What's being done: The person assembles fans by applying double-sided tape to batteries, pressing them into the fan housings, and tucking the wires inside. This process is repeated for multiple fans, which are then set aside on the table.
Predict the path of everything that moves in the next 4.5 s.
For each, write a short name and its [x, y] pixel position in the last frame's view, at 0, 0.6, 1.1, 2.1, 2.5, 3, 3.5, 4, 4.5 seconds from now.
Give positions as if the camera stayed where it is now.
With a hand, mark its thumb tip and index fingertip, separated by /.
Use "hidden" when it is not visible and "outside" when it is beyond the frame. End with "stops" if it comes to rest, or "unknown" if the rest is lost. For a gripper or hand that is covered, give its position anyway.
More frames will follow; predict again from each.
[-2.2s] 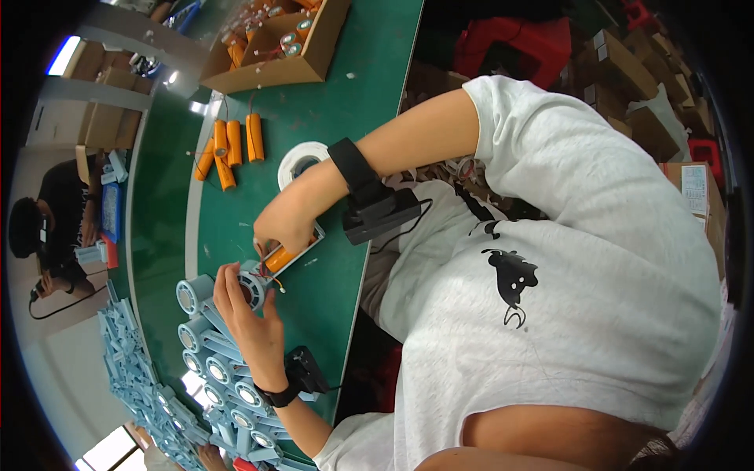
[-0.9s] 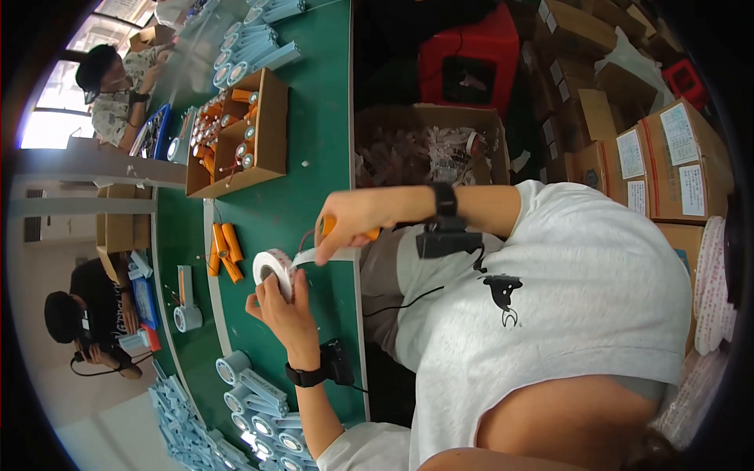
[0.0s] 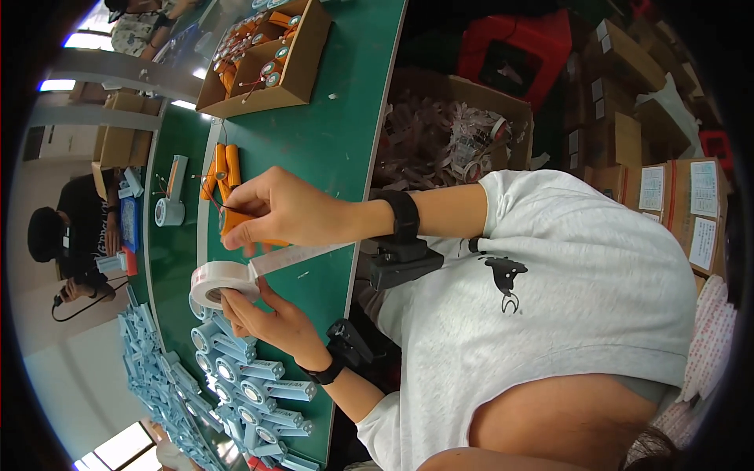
white double-sided tape roll: [224, 285] [199, 288] [227, 275] [249, 251] [241, 255] [282, 230] [264, 199] stops
orange battery with wires: [251, 228] [293, 223] [225, 244] [225, 201] [219, 170] [210, 75] [227, 134] [229, 157] [243, 189]
light blue fan housing: hidden hidden hidden hidden hidden hidden [142, 263] [160, 284] [229, 271]
left hand: [258, 283]/[221, 284] [234, 273]/[204, 270] [253, 280]/[230, 266] [289, 260]/[263, 245] [278, 267]/[253, 252] [323, 253]/[313, 230] [192, 271]/[177, 261] [171, 285]/[161, 289] [251, 293]/[223, 261]
right hand: [230, 250]/[228, 236] [292, 258]/[281, 239] [223, 262]/[230, 241] [204, 205]/[206, 204] [206, 149]/[203, 156] [203, 62]/[194, 64] [262, 153]/[227, 156] [267, 192]/[243, 184] [254, 209]/[228, 197]

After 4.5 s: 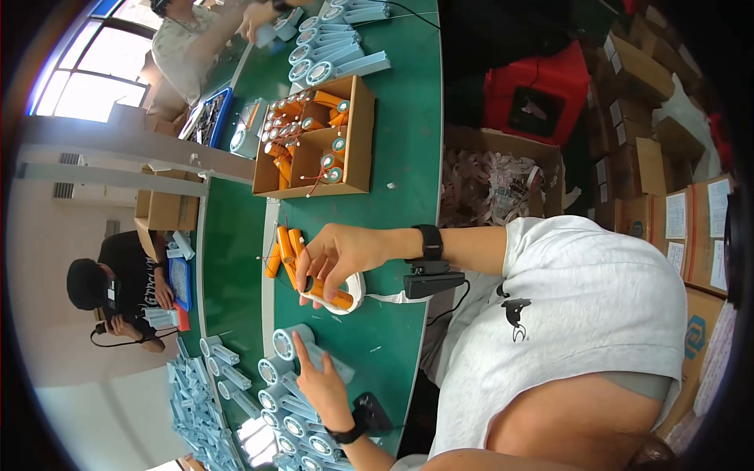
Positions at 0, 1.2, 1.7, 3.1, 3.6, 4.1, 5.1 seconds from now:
orange battery with wires: [326, 293] [322, 341] hidden [203, 352] stops
light blue fan housing: [302, 347] [308, 350] [304, 353] [208, 369] stops
light blue fan housing: [217, 350] [217, 350] [217, 350] [201, 279] [209, 254] [222, 251] [258, 290]
light blue fan housing: [225, 371] [225, 371] [225, 371] [225, 371] [225, 371] [206, 272] [269, 326]
light blue fan housing: [234, 396] [234, 396] [234, 396] [212, 324] [216, 312] [216, 296] [271, 356]
left hand: [321, 363]/[292, 336] [311, 338]/[307, 340] [303, 340]/[289, 328] [222, 303]/[216, 321] [233, 295]/[236, 310] [230, 280]/[226, 294] [302, 343]/[285, 354]
right hand: [330, 302]/[303, 291] [340, 330]/[322, 328] [326, 322]/[323, 317] [230, 290]/[225, 287] [228, 271]/[226, 271] [242, 278]/[239, 273] [298, 325]/[287, 319]

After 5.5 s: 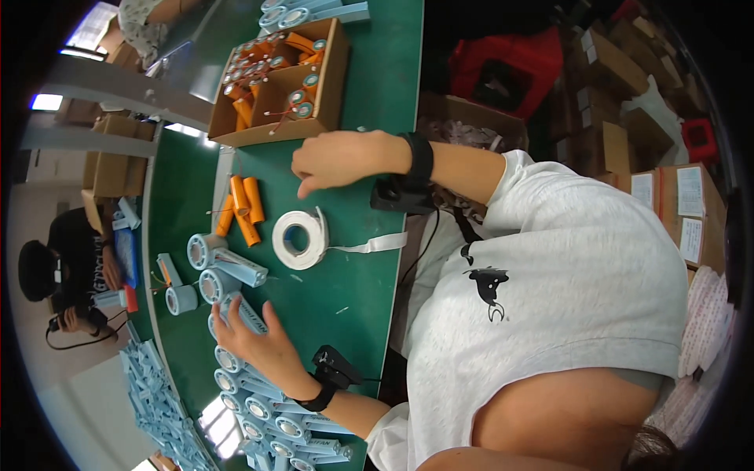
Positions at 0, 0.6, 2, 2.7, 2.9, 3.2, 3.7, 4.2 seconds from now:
white double-sided tape roll: [299, 239] [250, 312] [255, 329] [251, 327] [254, 330] [271, 314] [269, 303] [302, 237]
light blue fan housing: [230, 321] [228, 340] stops
orange battery with wires: hidden hidden [330, 222] [279, 264] [291, 251] [257, 293] [252, 249] [282, 144]
left hand: [266, 306]/[236, 307] [293, 308]/[264, 301] [278, 328]/[259, 319] [273, 324]/[254, 318] [276, 328]/[257, 320] [286, 316]/[270, 308] [290, 304]/[279, 296] [228, 235]/[218, 218]
right hand: [312, 200]/[315, 177] [371, 303]/[370, 288] [327, 235]/[299, 222] [285, 280]/[284, 265] [261, 252]/[277, 269] [254, 314]/[257, 297] [223, 227]/[218, 230] [283, 130]/[249, 118]

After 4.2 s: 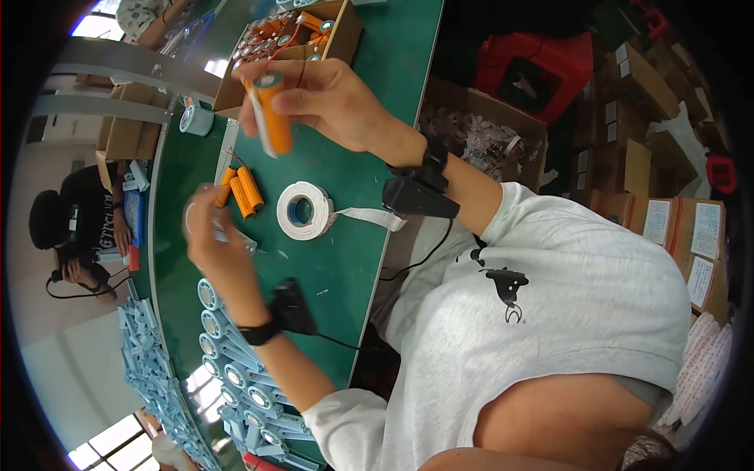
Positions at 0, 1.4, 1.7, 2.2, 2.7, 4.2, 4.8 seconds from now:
light blue fan housing: [218, 226] [306, 317] [299, 311] [296, 317] [301, 316] [152, 201] [165, 150]
orange battery with wires: [273, 115] [294, 314] [317, 312] [342, 309] [320, 312] [175, 188] [180, 166]
pair of light blue fan housings: hidden hidden hidden [174, 324] [174, 324] [179, 245] [158, 277]
left hand: [226, 202]/[217, 184] [313, 332]/[303, 317] [309, 324]/[306, 317] [290, 319]/[288, 320] [308, 321]/[275, 302] [178, 267]/[166, 262] [185, 299]/[160, 289]
right hand: [274, 102]/[244, 89] [309, 304]/[293, 296] [331, 322]/[323, 316] [326, 312]/[314, 303] [336, 308]/[305, 301] [185, 201]/[192, 207] [200, 176]/[204, 171]

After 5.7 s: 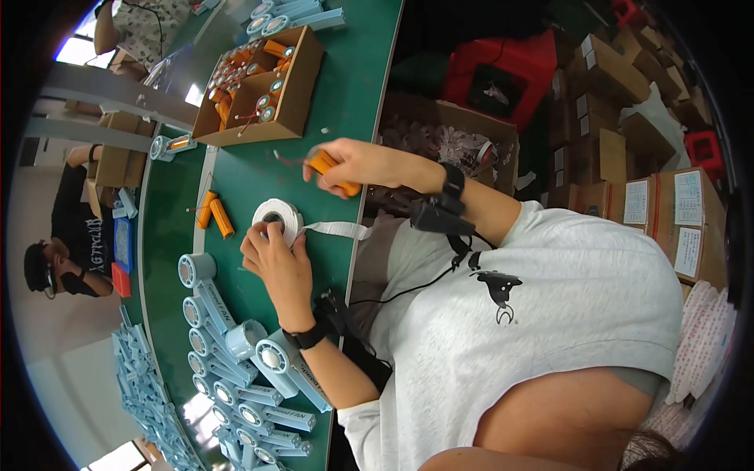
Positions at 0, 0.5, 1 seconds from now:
white double-sided tape roll: [277, 224] [198, 288] [234, 264]
orange battery with wires: [335, 172] [346, 240] [216, 231]
left hand: [300, 245]/[267, 221] [240, 276]/[213, 274] [263, 267]/[242, 259]
right hand: [314, 195]/[312, 191] [338, 256]/[336, 239] [221, 239]/[217, 233]

